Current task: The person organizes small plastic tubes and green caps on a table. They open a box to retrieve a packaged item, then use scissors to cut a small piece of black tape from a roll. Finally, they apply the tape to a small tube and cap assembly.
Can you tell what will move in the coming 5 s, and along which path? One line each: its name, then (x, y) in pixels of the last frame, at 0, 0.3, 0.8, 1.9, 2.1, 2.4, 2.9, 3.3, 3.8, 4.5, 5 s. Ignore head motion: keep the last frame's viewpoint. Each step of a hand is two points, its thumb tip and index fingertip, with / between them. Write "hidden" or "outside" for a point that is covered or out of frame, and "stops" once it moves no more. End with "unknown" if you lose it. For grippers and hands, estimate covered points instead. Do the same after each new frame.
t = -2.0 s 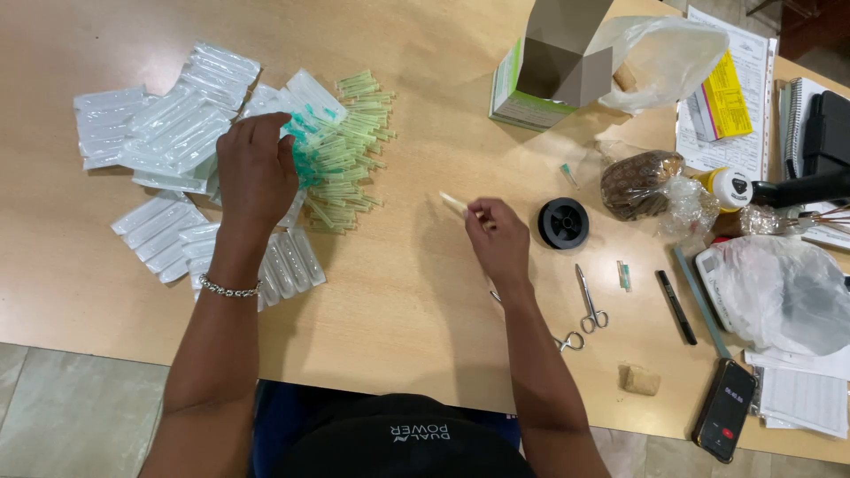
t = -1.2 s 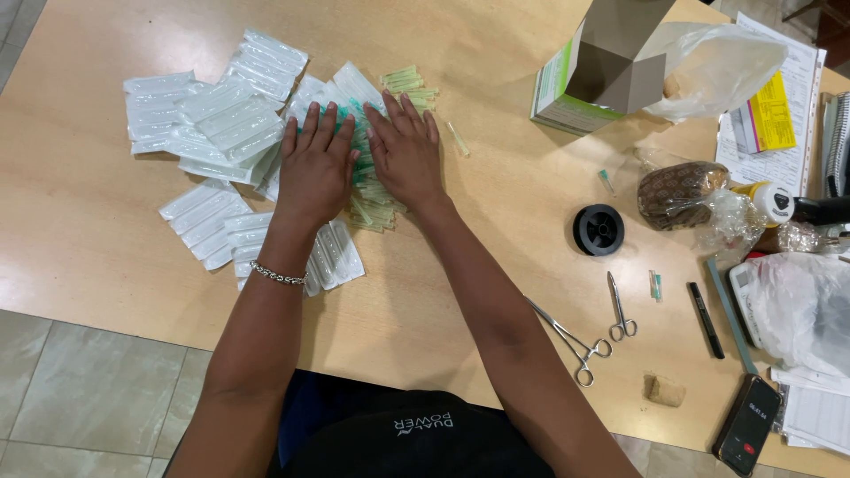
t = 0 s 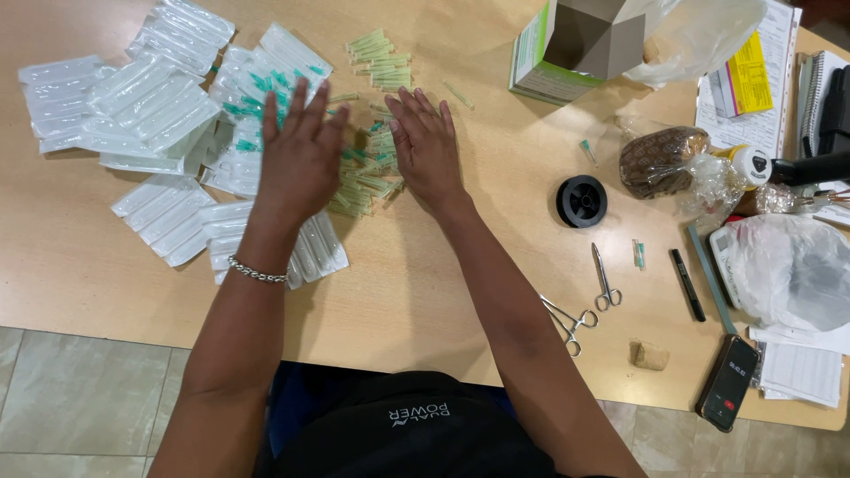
pile of pale yellow plastic tubes: (372, 137) (377, 137) (384, 136) (397, 129) (398, 126) (394, 127) (392, 132) (391, 138) (394, 137) stops
pile of green needle hubs: (255, 106) (269, 117) (269, 117) (269, 117) (269, 117) (269, 117) (262, 116) (274, 108) (263, 110) (271, 117) (271, 117)
left hand: (338, 143)/(349, 106) (357, 154)/(362, 130) (361, 152)/(374, 146) (358, 160)/(373, 160) (380, 159)/(379, 127) (395, 167)/(380, 118) (388, 163)/(344, 108) (324, 129)/(310, 108) (332, 148)/(352, 124) (348, 155)/(364, 155) (360, 156)/(366, 170)
right hand: (394, 124)/(387, 99) (387, 131)/(377, 109) (399, 135)/(383, 111) (396, 11)/outside (359, 36)/(384, 7) (343, 64)/(368, 22) (369, 67)/(387, 29) (372, 71)/(389, 33) (354, 136)/(369, 58) (366, 121)/(372, 70) (366, 120)/(372, 71)

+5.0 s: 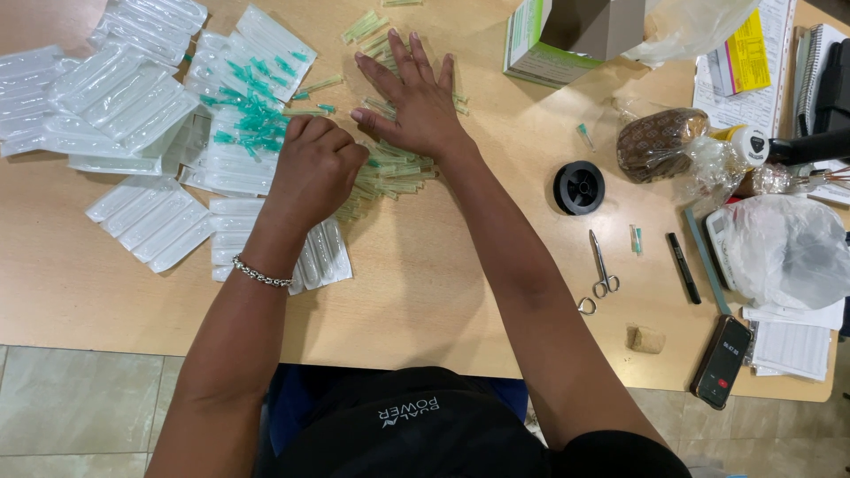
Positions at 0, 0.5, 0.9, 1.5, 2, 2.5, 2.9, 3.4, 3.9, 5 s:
left hand: (349, 150)/(356, 164) (374, 158)/(370, 161) (376, 163)/(373, 162) (373, 163)/(363, 157) (312, 128)/(302, 126) (284, 122)/(291, 121) (316, 144)/(319, 144) (298, 134)/(301, 129) (323, 158)/(321, 156) (288, 122)/(291, 132)
right hand: (355, 112)/(359, 57) (354, 112)/(360, 57) (353, 112)/(358, 56) (353, 112)/(358, 55) (354, 112)/(360, 56) (354, 113)/(360, 64) (331, 183)/(336, 175) (366, 174)/(364, 173) (323, 212)/(324, 194) (343, 188)/(338, 179)

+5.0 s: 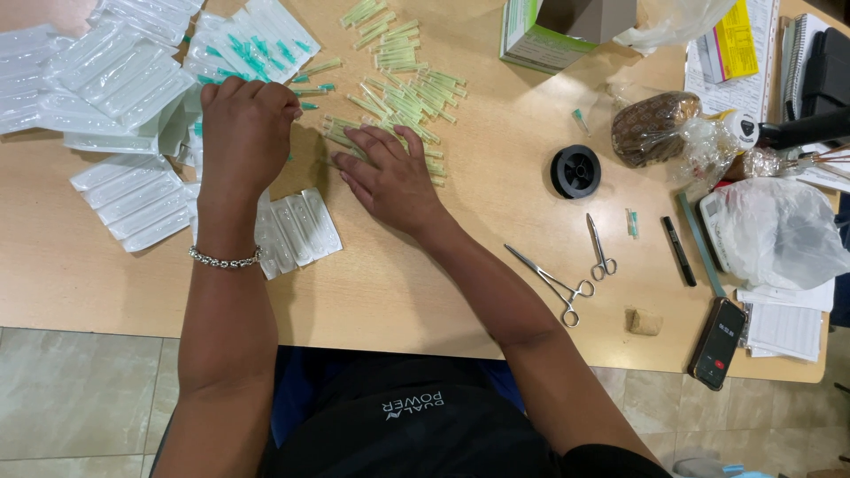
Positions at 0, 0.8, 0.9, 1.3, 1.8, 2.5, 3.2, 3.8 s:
green and white cardboard box: (564, 29) (564, 29) (564, 29) (564, 29) (564, 29) (564, 29) (564, 29) (577, 11)
pile of green needle hubs: (242, 82) (260, 82) (261, 84) (263, 87) (265, 86) (266, 86) (265, 85) (274, 85)
left hand: (287, 103)/(290, 114) (252, 87)/(264, 93) (256, 89)/(266, 93) (257, 91)/(265, 93) (259, 92)/(267, 97) (258, 96)/(269, 98) (257, 90)/(265, 85) (269, 91)/(277, 85)
right hand: (343, 170)/(337, 160) (332, 100)/(323, 84) (336, 99)/(327, 81) (348, 85)/(347, 87) (357, 90)/(354, 79) (321, 88)/(323, 86) (359, 68)/(349, 71) (551, 52)/(580, 17)

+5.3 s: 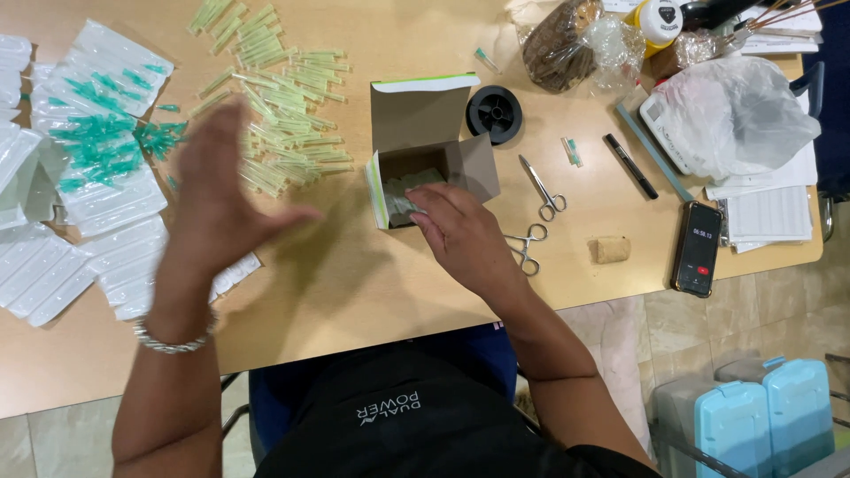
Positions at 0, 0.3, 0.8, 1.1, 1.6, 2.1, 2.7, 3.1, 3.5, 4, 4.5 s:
green and white cardboard box: (422, 173) (438, 196) (437, 196) (433, 198) (411, 176) outside outside stops
blister strip of needles: (414, 189) hidden hidden hidden (575, 155) (460, 146) (449, 145) (407, 159) (410, 181) (407, 196) (407, 183)
left hand: (317, 217)/(241, 105) (413, 250)/(400, 162) (404, 249)/(394, 171) (399, 250)/(391, 174) (394, 232)/(360, 151) (372, 27)/outside (400, 53)/(359, 4) (390, 142)/(392, 144) (394, 156)/(399, 160) (408, 172)/(407, 176) (400, 159)/(402, 171)
right hand: (416, 215)/(409, 194) (418, 236)/(416, 199) (402, 190)/(407, 194) (422, 199)/(424, 204) (571, 170)/(592, 161) (467, 159)/(467, 152) (455, 165)/(464, 136) (426, 174)/(454, 147) (432, 157)/(433, 185) (427, 161)/(441, 191) (425, 166)/(445, 177)

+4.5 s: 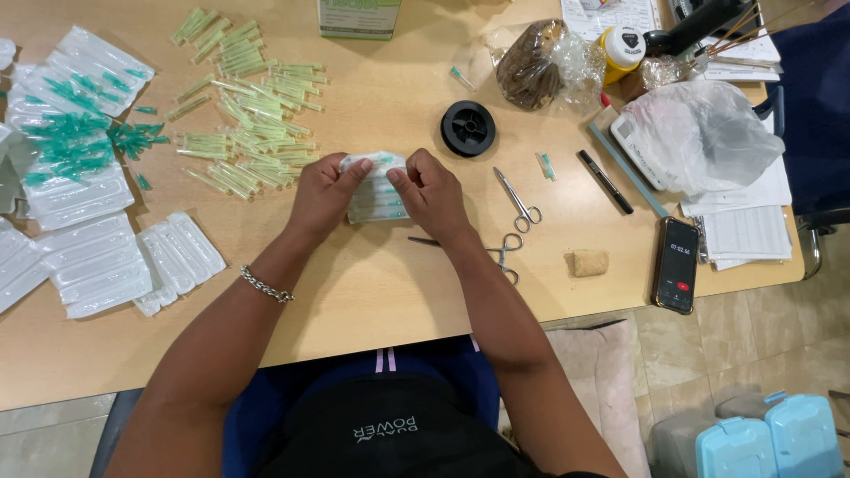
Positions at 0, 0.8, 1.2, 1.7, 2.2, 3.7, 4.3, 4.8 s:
blister strip of needles: (375, 187) (385, 180) (380, 176) (381, 174) (380, 154) (374, 147) (364, 143) (364, 143)
left hand: (367, 163)/(370, 175) (383, 183)/(380, 175) (385, 175)/(386, 171) (379, 182)/(372, 191) (384, 178)/(386, 167) (380, 181)/(378, 185) (374, 174)/(372, 178) (374, 173)/(377, 183)
right hand: (391, 169)/(412, 182) (405, 158)/(414, 186) (401, 166)/(407, 195) (395, 169)/(414, 190) (409, 169)/(421, 189) (398, 166)/(413, 189) (415, 159)/(407, 155) (398, 175)/(398, 164)

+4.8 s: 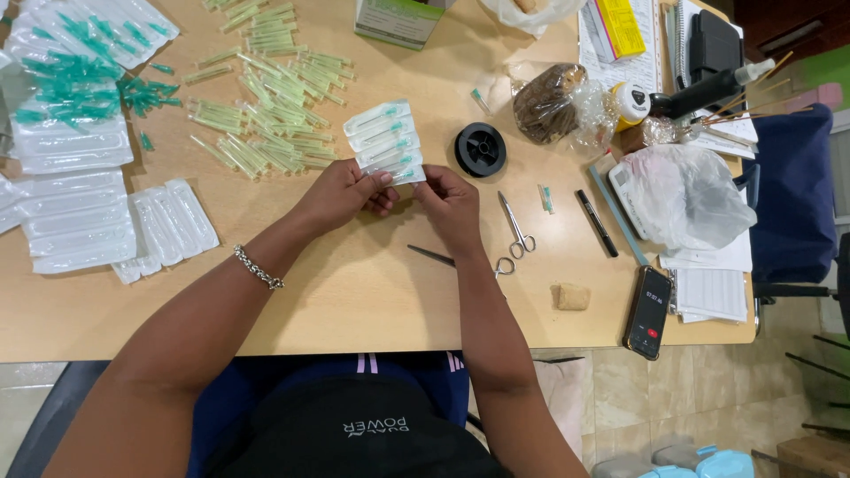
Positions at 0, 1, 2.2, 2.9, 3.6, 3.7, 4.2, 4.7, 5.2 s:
blister strip of needles: (385, 143) (382, 142) (389, 151) (386, 153) (400, 185) (400, 184) (398, 172) (402, 178) (405, 192)
capped needle with green hub: hidden (413, 196) hidden (462, 171) (442, 133) stops
capped needle with green hub: hidden hidden hidden hidden (415, 174) (416, 173) (365, 138) stops
capped needle with green hub: hidden hidden hidden hidden hidden hidden (434, 168) (397, 133) (397, 133)
left hand: (390, 174)/(391, 185) (380, 160)/(382, 172) (387, 168)/(385, 179) (382, 170)/(380, 187) (392, 200)/(377, 220) (391, 201)/(375, 219) (390, 188)/(376, 211) (390, 192)/(377, 212) (403, 206)/(387, 215)
right hand: (413, 182)/(414, 170) (418, 198)/(421, 184) (428, 181)/(425, 173) (456, 169)/(452, 165) (425, 179)/(428, 166) (427, 178)/(429, 169) (451, 170)/(445, 168) (439, 173)/(430, 163) (427, 181)/(433, 166)

